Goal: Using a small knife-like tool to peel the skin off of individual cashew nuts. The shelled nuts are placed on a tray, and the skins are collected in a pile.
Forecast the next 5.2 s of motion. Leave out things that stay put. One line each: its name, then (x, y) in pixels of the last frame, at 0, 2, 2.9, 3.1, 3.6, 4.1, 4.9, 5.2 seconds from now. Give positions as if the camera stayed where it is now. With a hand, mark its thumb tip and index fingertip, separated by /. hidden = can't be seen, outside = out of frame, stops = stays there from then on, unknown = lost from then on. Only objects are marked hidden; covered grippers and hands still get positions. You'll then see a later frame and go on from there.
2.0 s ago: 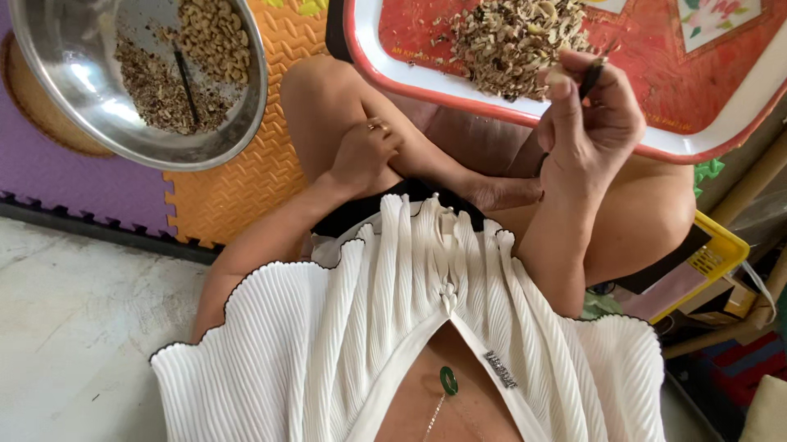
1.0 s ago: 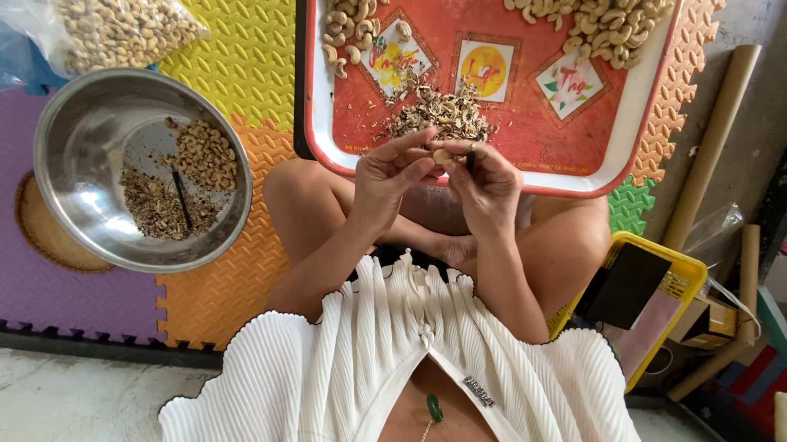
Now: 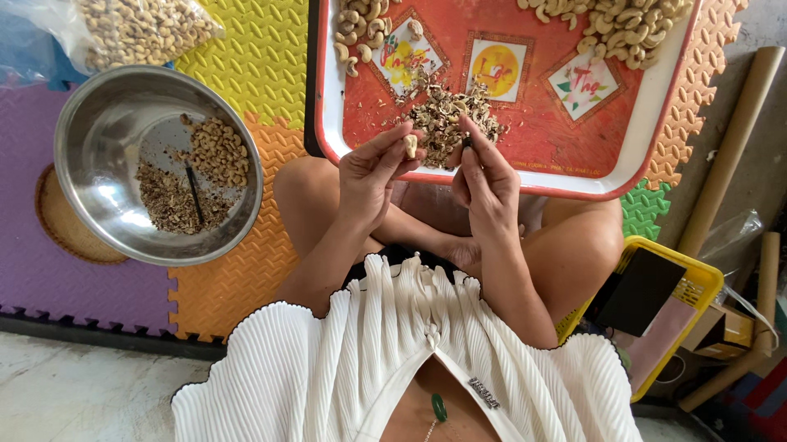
small black peeling knife: (466, 146) (502, 166) (480, 166) (456, 167) (414, 173) (412, 168) (429, 160) (417, 168)
cashew nut: hidden hidden (354, 50) (380, 109) (398, 141) (397, 145) (402, 143) (405, 143)
right hand: (469, 153)/(465, 121) (507, 176)/(506, 137) (486, 171)/(484, 134) (461, 169)/(457, 134) (418, 181)/(409, 150) (413, 174)/(403, 145) (431, 167)/(426, 130) (422, 176)/(420, 135)

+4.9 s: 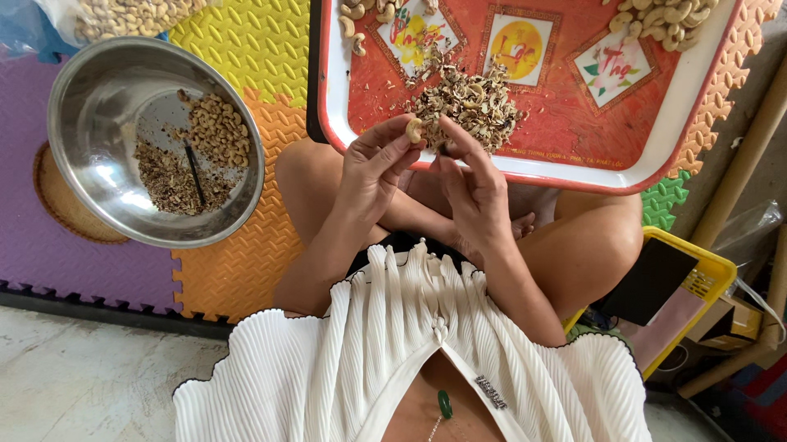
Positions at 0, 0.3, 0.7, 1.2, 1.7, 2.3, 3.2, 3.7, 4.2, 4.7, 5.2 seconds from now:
left hand: (404, 140)/(407, 120) (404, 140)/(411, 120) (406, 141)/(414, 120) (407, 135)/(413, 117) (412, 129)/(415, 111) (410, 128)/(411, 110) (409, 129)/(409, 112) (414, 128)/(413, 110) (404, 119)/(407, 100) (406, 123)/(413, 109) (407, 123)/(411, 111)
right hand: (446, 160)/(443, 119) (436, 169)/(436, 125) (432, 167)/(431, 122) (432, 159)/(431, 115) (432, 157)/(430, 114) (432, 150)/(429, 109) (436, 148)/(430, 109) (439, 148)/(432, 110) (445, 147)/(450, 99) (434, 160)/(431, 116) (428, 161)/(423, 120)

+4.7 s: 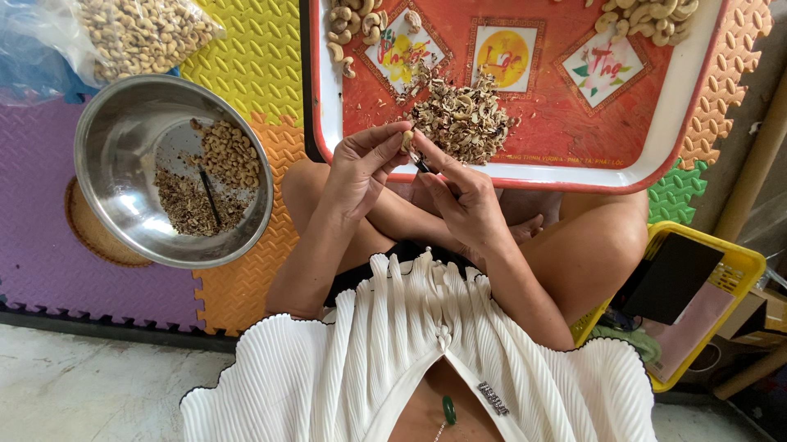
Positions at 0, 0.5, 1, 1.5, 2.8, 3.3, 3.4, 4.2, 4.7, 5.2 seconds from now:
small black peeling knife: (422, 166) (420, 167) (424, 167) (418, 160) (423, 160) (433, 163) (430, 167) (444, 158) (453, 152) (463, 143)
right hand: (426, 172)/(419, 130) (420, 173)/(411, 135) (423, 173)/(408, 139) (418, 166)/(405, 131) (434, 166)/(414, 131) (439, 170)/(429, 127) (436, 179)/(429, 132) (438, 173)/(411, 144) (463, 154)/(449, 109) (461, 153)/(462, 109)

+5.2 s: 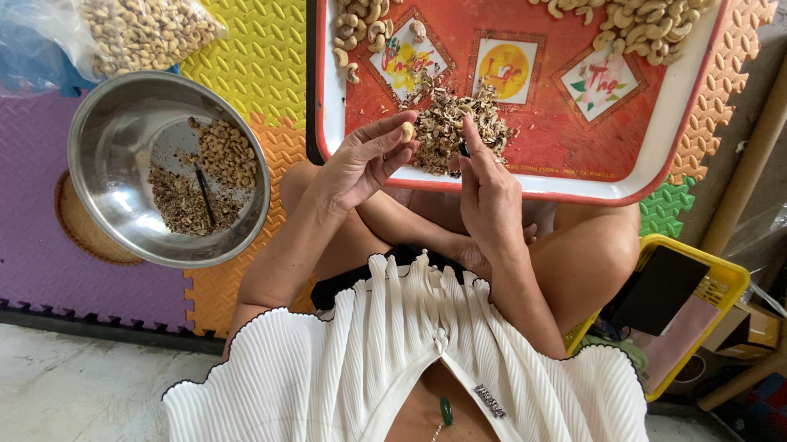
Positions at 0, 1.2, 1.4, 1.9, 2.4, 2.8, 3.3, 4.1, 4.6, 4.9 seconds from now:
small black peeling knife: (464, 150) (481, 153) (501, 153) (525, 160) (521, 162) (517, 165) (514, 167) (457, 180) (446, 166) (437, 171)
cashew nut: hidden hidden hidden hidden hidden hidden outside (438, 144) (426, 127) (424, 130)
left hand: (397, 132)/(411, 116) (414, 134)/(422, 112) (444, 104)/(450, 97) outside (420, 40)/(428, 27) outside outside (423, 136)/(434, 126) (416, 125)/(422, 110) (413, 137)/(419, 112)
right hand: (461, 159)/(464, 116) (480, 164)/(490, 121) (499, 164)/(513, 120) (524, 172)/(541, 128) (520, 175)/(532, 132) (516, 176)/(527, 133) (513, 176)/(524, 133) (460, 185)/(463, 145) (449, 174)/(449, 133) (439, 180)/(439, 140)

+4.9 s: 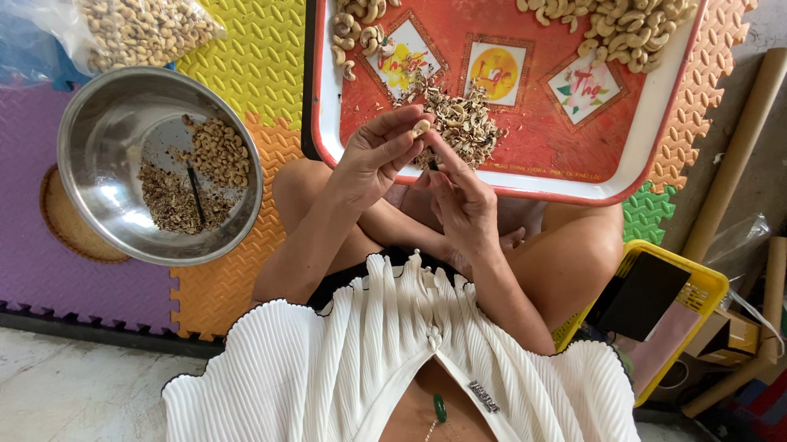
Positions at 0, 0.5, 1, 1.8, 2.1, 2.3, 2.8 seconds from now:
right hand: (435, 175)/(435, 136) (424, 174)/(422, 136) (424, 165)/(417, 135) (422, 165)/(423, 129) (421, 162)/(421, 127) (422, 162)/(417, 131) (437, 159)/(434, 121)

